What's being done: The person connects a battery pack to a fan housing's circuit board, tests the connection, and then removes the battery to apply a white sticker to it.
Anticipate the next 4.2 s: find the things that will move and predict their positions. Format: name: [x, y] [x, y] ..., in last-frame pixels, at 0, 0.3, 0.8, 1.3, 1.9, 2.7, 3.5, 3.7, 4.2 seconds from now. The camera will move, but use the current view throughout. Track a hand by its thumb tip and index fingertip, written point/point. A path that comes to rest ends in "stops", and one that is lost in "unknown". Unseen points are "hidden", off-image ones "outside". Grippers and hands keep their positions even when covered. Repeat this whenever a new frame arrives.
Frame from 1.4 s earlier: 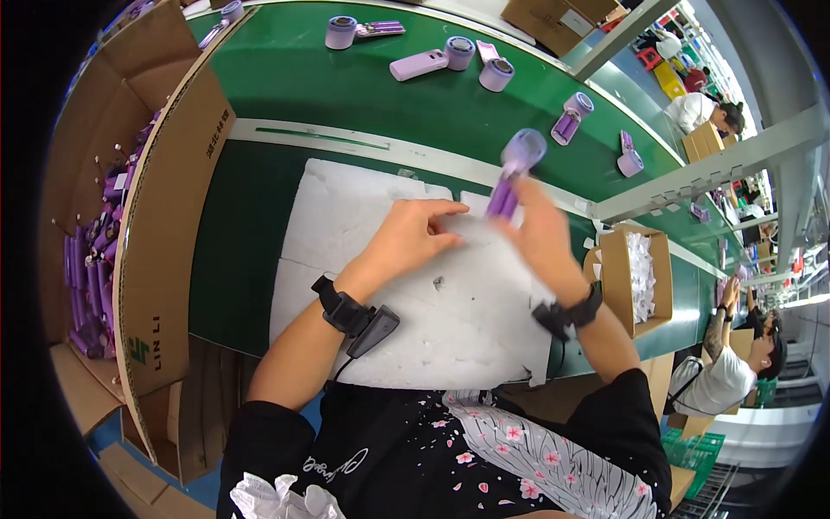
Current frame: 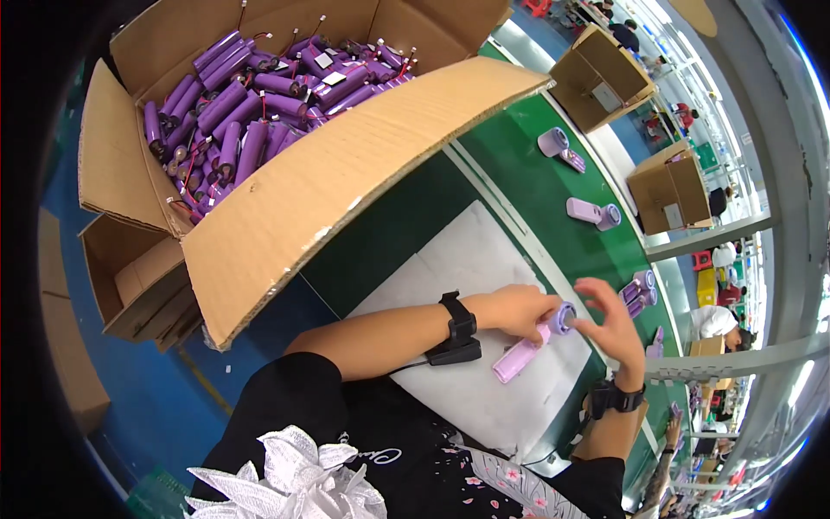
lilac handheld fan housing with circuit board: [537, 340] [539, 341] [551, 339] [537, 342] [531, 323] stops
purple two-cell battery pack: hidden hidden hidden [645, 295] [536, 346] hidden hidden hidden hidden
left hand: [543, 339]/[543, 322] [530, 351]/[535, 336] [530, 351]/[537, 338] [518, 355]/[525, 342] [499, 335]/[506, 321] [496, 325]/[512, 324] [501, 333]/[514, 329] [514, 338]/[519, 332] [509, 326]/[513, 325]
right hand: [578, 321]/[578, 292] [553, 186]/[544, 151] [396, 71]/[409, 58] [694, 243]/[678, 254] [522, 334]/[533, 328] [507, 342]/[515, 338] stops

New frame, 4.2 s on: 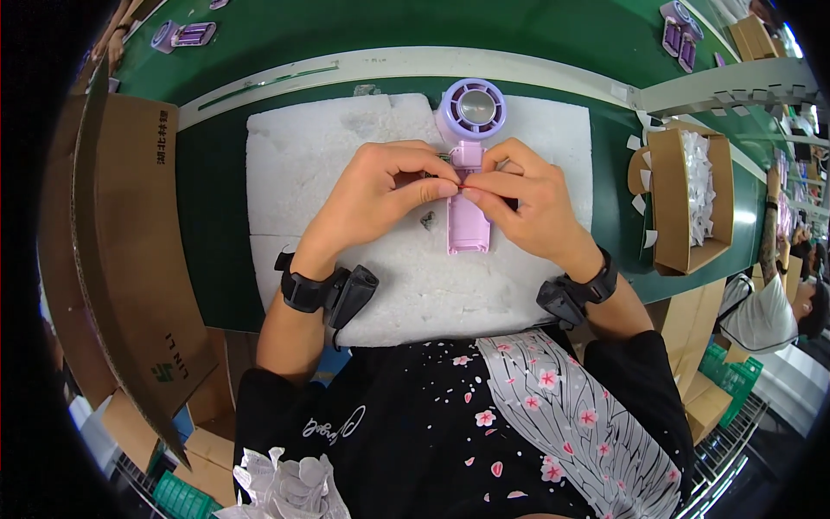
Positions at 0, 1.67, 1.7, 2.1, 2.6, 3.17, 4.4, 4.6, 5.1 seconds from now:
purple two-cell battery pack: hidden hidden hidden [511, 208] [507, 210] [505, 214] [500, 228] [500, 226] [510, 219]
left hand: [442, 193]/[451, 183] [438, 195]/[457, 162] [438, 194]/[458, 161] [449, 191]/[464, 156] [451, 189]/[465, 165] [445, 183]/[463, 162] [446, 182]/[468, 159] [442, 177]/[471, 158] [438, 180]/[473, 168]
right hand: [470, 197]/[470, 186] [470, 202]/[469, 191] [470, 201]/[469, 190] [475, 189]/[480, 158] [476, 187]/[483, 157] [477, 185]/[486, 161] [485, 185]/[487, 171] [486, 180]/[490, 164] [498, 232]/[495, 190]

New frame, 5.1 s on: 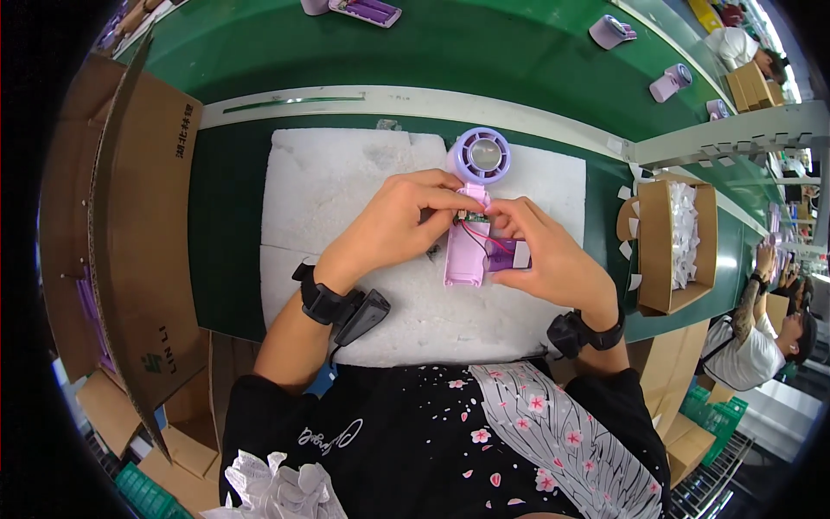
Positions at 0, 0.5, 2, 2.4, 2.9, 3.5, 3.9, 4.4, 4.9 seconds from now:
lilac handheld fan housing with circuit board: [472, 205] [448, 185] [447, 180] [456, 182] [467, 183] [458, 187] [451, 188] stops
purple two-cell battery pack: [507, 254] [491, 228] [485, 220] [503, 223] [512, 223] [500, 248] [497, 251] [504, 223] [500, 214]
small white sticker backing: [521, 254] [502, 225] [496, 212] [510, 213] hidden hidden hidden hidden hidden
left hand: [442, 214]/[476, 205] [420, 211]/[447, 189] [422, 205]/[453, 182] [437, 206]/[464, 182] [444, 204]/[473, 183] [445, 210]/[469, 184] [441, 213]/[460, 182] [440, 206]/[460, 179] [431, 209]/[455, 180]
right hand: [494, 266]/[495, 227] [505, 247]/[506, 236] [503, 237]/[509, 234] [519, 234]/[522, 229] [683, 217]/[694, 211] [498, 268]/[494, 242] [495, 275]/[491, 246] [502, 245]/[501, 213] [521, 236]/[528, 208]

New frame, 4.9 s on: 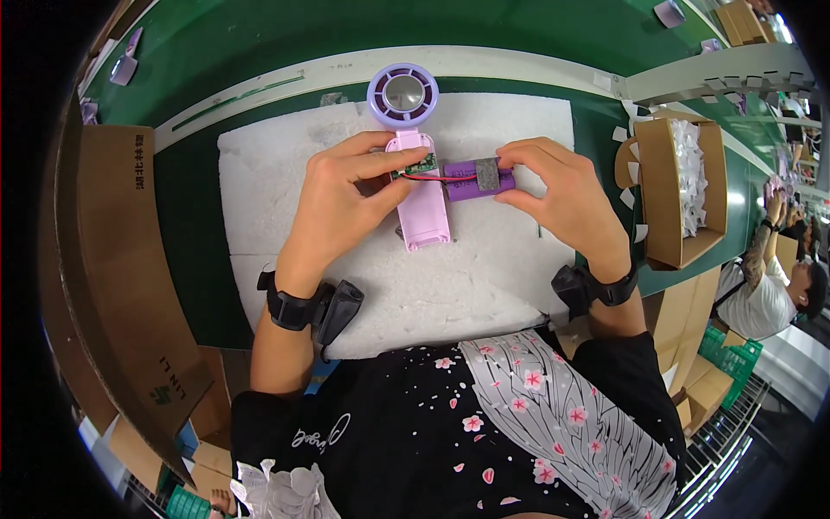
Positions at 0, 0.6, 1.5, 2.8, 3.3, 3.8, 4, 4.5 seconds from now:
purple two-cell battery pack: [479, 178] [479, 177] [479, 206] [434, 229] [432, 220] [430, 214] stops
right hand: [506, 199]/[509, 167] [505, 197]/[508, 167] [478, 208]/[462, 175] [446, 267]/[424, 184] [449, 261]/[429, 200] [450, 253]/[436, 217] [447, 252]/[443, 222] [439, 247]/[451, 224]

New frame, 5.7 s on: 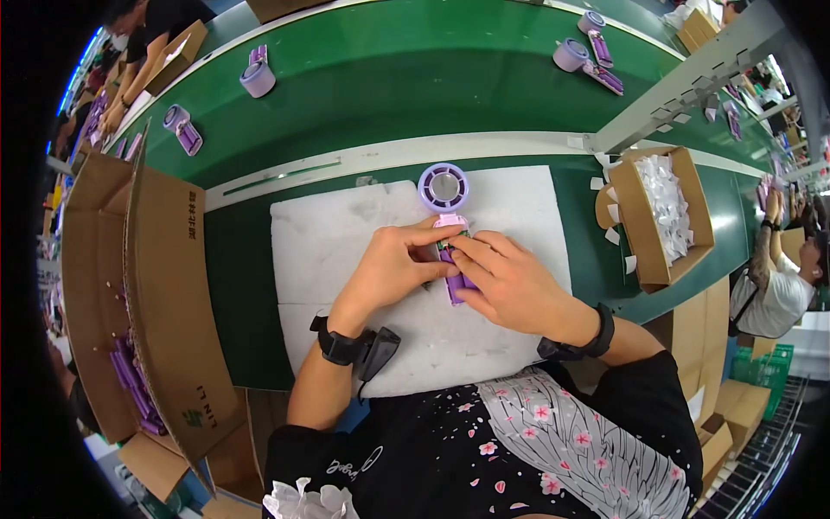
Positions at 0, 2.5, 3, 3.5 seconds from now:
lilac handheld fan housing with circuit board: [451, 231] [538, 52] stops
purple two-cell battery pack: [458, 275] [543, 68] stops
left hand: [450, 270]/[462, 226] [105, 341]/[96, 332] [154, 352]/[124, 333] [157, 348]/[131, 323]

